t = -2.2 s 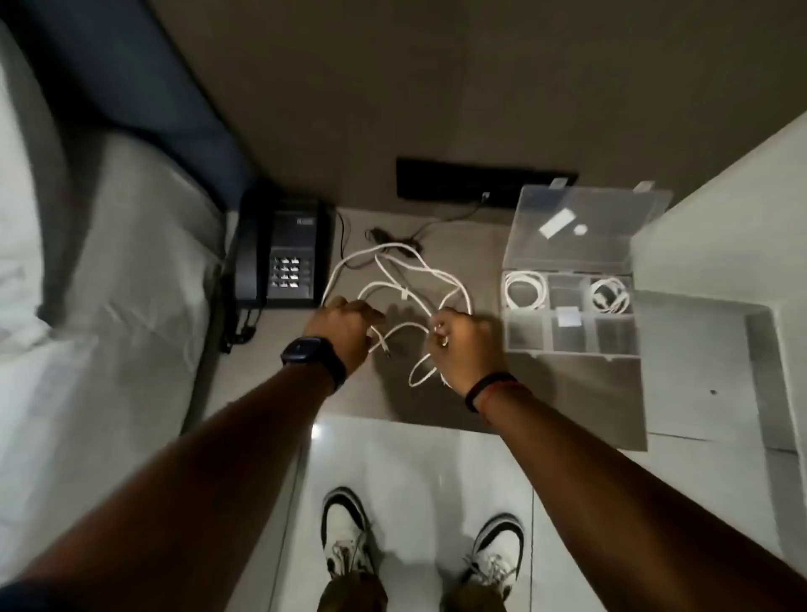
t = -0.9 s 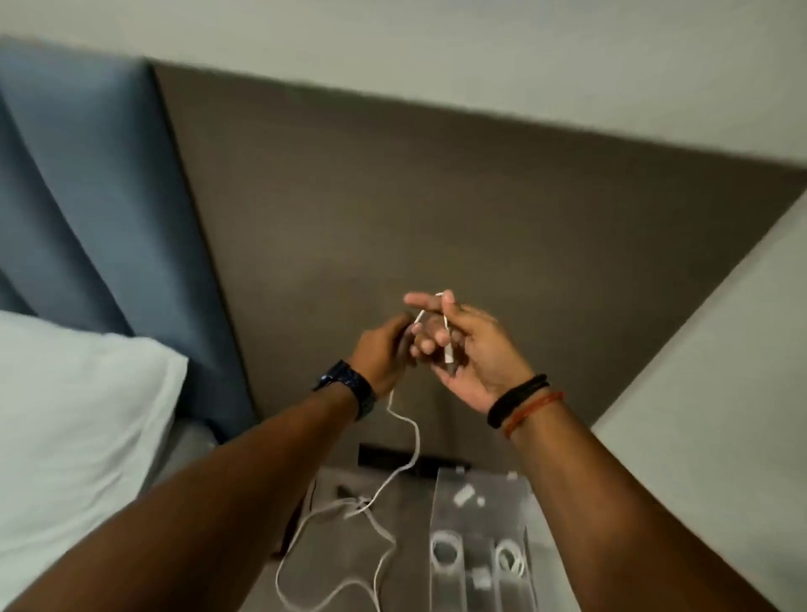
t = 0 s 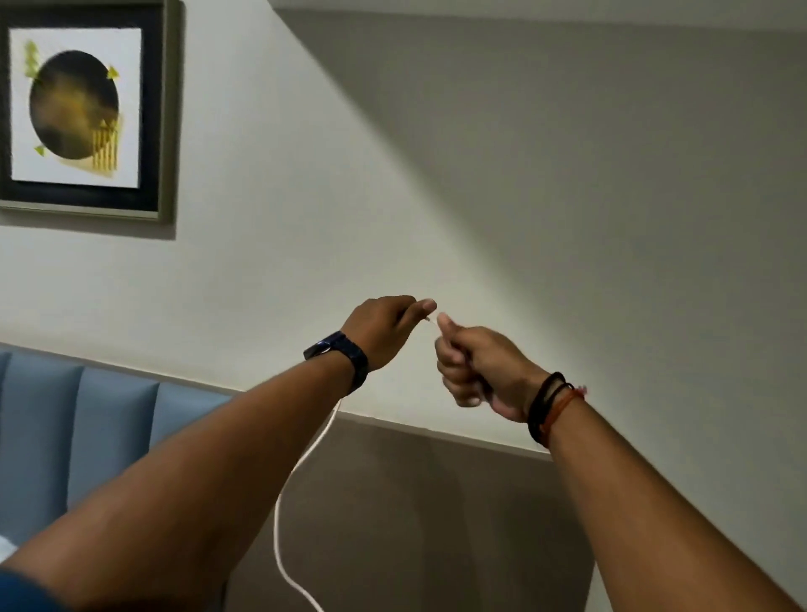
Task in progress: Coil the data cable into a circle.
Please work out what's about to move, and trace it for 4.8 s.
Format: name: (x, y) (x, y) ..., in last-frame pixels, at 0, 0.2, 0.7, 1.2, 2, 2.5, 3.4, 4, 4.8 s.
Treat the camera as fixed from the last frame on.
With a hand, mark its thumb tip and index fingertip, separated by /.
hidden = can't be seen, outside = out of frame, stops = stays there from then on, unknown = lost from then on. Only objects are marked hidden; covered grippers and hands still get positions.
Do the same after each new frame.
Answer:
white data cable: (309, 450) (326, 480) (444, 295) (592, 259) (575, 227) (536, 298) (506, 331) (499, 345) (505, 331)
left hand: (430, 297)/(404, 332) (452, 291)/(440, 338) (452, 249)/(401, 290) (491, 298)/(456, 338) (462, 300)/(438, 352) (481, 311)/(431, 343) (498, 314)/(515, 305) (495, 310)/(508, 315) (484, 306)/(505, 319)
right hand: (445, 302)/(463, 358) (492, 237)/(483, 238) (459, 294)/(487, 377) (559, 217)/(567, 217) (554, 189)/(527, 204) (500, 285)/(506, 324) (519, 270)/(556, 322) (514, 284)/(553, 332) (527, 282)/(515, 330)

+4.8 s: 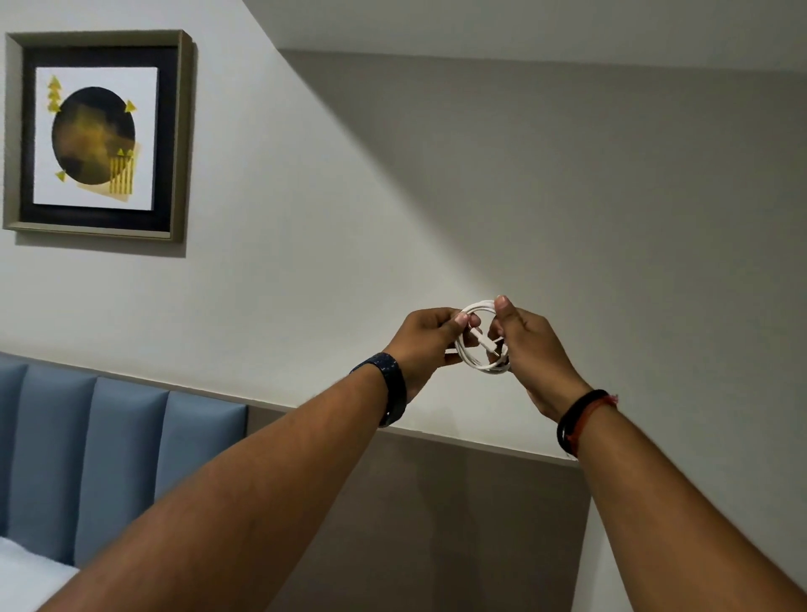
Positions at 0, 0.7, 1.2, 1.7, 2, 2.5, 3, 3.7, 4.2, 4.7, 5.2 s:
white data cable: (483, 337) (481, 355) (474, 343) (476, 342) (466, 339) (465, 349) (469, 349) (465, 365) stops
left hand: (465, 315)/(482, 327) (462, 334)/(457, 341) (444, 327)/(448, 327) (462, 313)/(474, 342) (456, 316)/(466, 336) (454, 326)/(466, 346) (458, 329)/(468, 350) (455, 343)/(450, 360) (440, 352)/(437, 351) (456, 348)/(447, 364) (449, 340)/(446, 350)
right hand: (500, 294)/(492, 335) (500, 314)/(497, 353) (501, 293)/(484, 330) (497, 296)/(480, 329) (494, 304)/(463, 322) (473, 353)/(465, 337) (482, 344)/(484, 328) (487, 357)/(484, 353) (485, 360)/(488, 359) (496, 362)/(491, 361) (471, 362)/(477, 360)

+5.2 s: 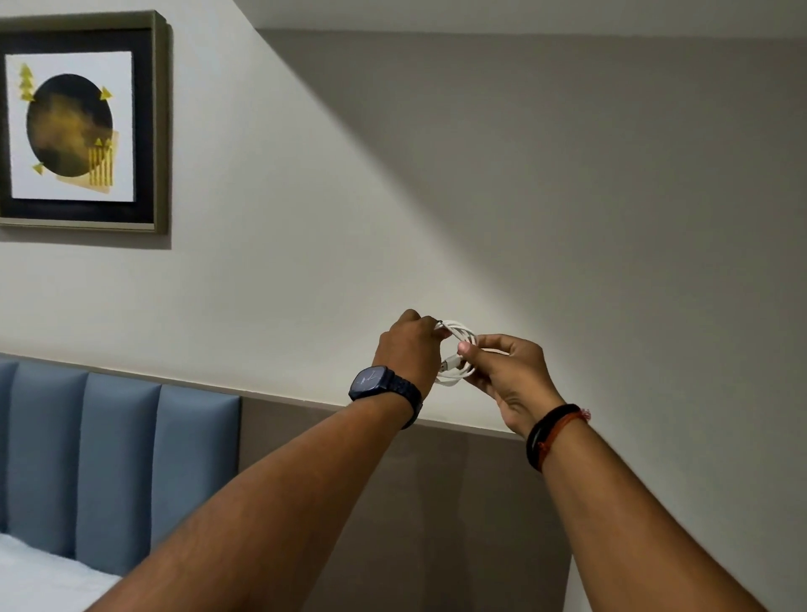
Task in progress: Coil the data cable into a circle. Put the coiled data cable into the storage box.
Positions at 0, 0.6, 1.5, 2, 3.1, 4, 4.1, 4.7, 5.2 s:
white data cable: (454, 352) (452, 352) (438, 373) (464, 489) outside outside outside outside outside
left hand: (437, 324)/(434, 334) (437, 327)/(435, 343) (429, 344)/(430, 361) (455, 463)/(458, 484) outside outside outside outside outside
right hand: (459, 345)/(465, 343) (443, 367)/(451, 361) (447, 369)/(451, 377) (472, 483)/(475, 480) outside outside outside outside outside

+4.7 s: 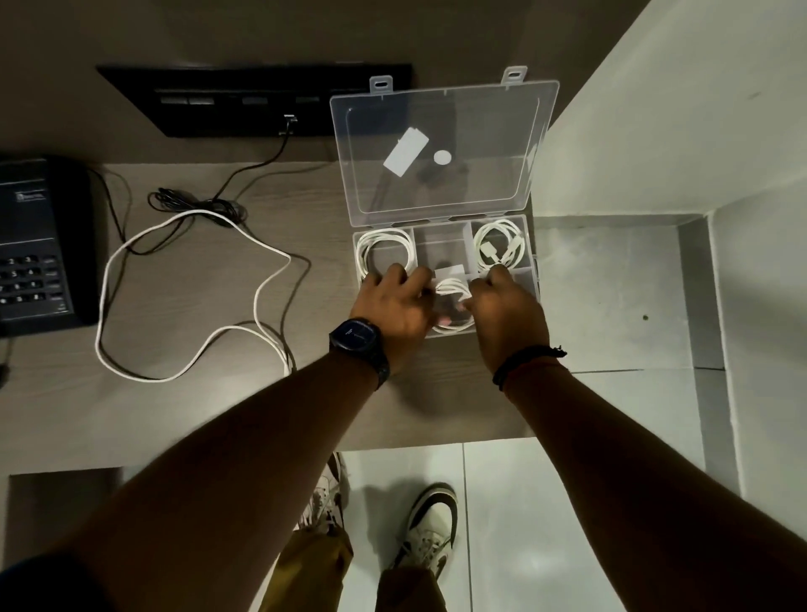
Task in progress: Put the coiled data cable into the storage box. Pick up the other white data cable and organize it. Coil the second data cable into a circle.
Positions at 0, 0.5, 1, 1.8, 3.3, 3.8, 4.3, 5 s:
white data cable: (451, 304) (452, 304) (433, 312) (393, 316) hidden hidden hidden hidden
white data cable: (199, 300) (199, 300) (199, 300) (160, 258) hidden hidden hidden hidden
left hand: (441, 314)/(429, 289) (450, 319)/(431, 287) (413, 329)/(415, 274) (176, 189)/(221, 230) unknown
right hand: (474, 304)/(480, 304) (475, 297)/(478, 298) (444, 301)/(468, 273) (220, 292)/(189, 289) unknown

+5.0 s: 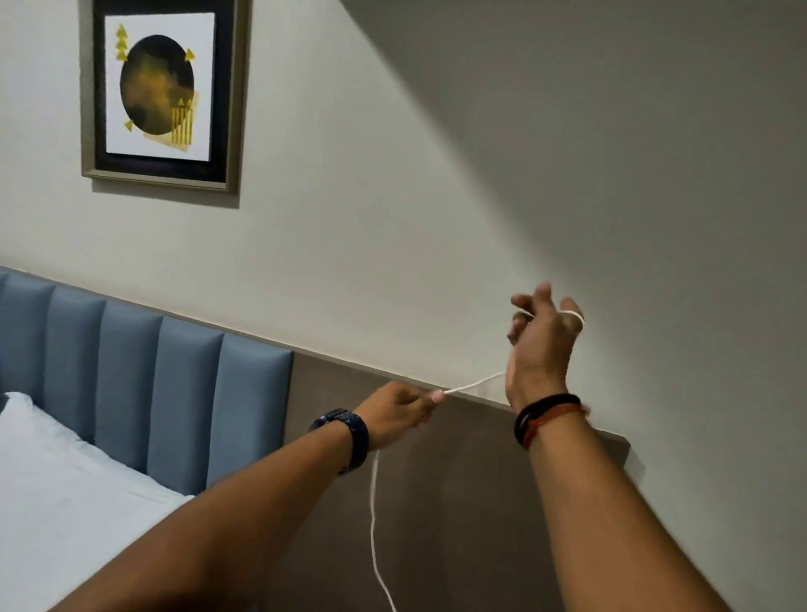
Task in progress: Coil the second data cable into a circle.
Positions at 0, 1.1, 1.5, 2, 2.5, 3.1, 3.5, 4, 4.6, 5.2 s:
white data cable: (474, 384) (477, 391) (458, 342) (513, 338) (450, 345) (439, 371) (467, 347) (522, 362) (456, 380) (468, 378)
left hand: (443, 388)/(420, 420) (444, 375)/(409, 401) (422, 320)/(399, 350) (438, 349)/(410, 386) (426, 343)/(418, 383) (429, 350)/(405, 380) (440, 366)/(447, 388) (487, 398)/(486, 397) (455, 385)/(435, 372) (448, 383)/(456, 379)
right hand: (542, 286)/(531, 290) (506, 305)/(521, 331) (479, 305)/(474, 366) (479, 315)/(496, 338) (469, 298)/(463, 346) (448, 361)/(467, 431) (481, 296)/(497, 349) (555, 309)/(531, 338) (470, 315)/(440, 377) (516, 311)/(476, 378)

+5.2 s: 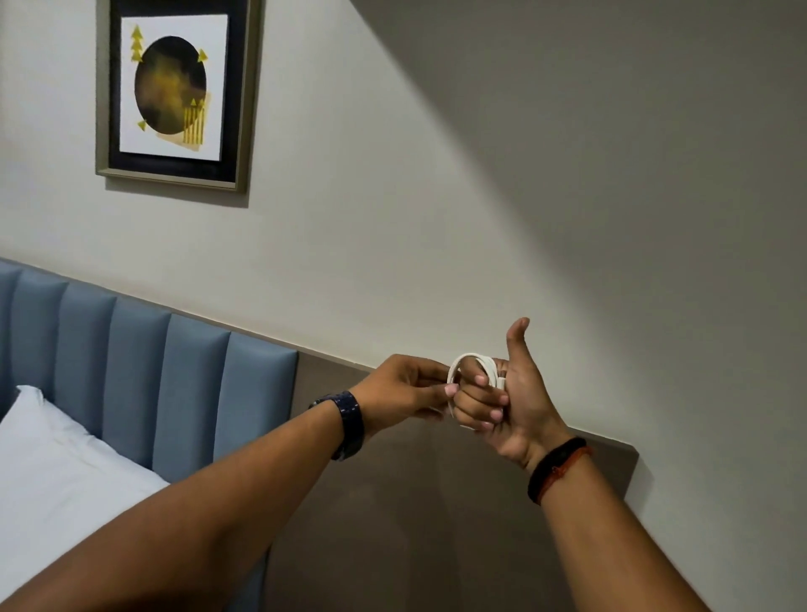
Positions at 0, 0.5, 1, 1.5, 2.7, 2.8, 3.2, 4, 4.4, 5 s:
white data cable: (474, 384) (479, 389) (481, 393) (481, 402) (465, 389) (461, 390) (471, 384) stops
left hand: (454, 387)/(461, 384) (466, 371)/(466, 386) (465, 379)/(468, 389) (465, 383)/(471, 393) (448, 362)/(456, 376) (444, 362)/(452, 375) (455, 361)/(466, 376) stops
right hand: (524, 316)/(482, 384) (505, 326)/(498, 383) (519, 330)/(487, 383) (490, 350)/(493, 387) (479, 400)/(484, 394) (481, 399)/(481, 393) (516, 386)/(516, 385) (482, 380)/(495, 366) (478, 416)/(481, 367) (489, 377)/(483, 372)

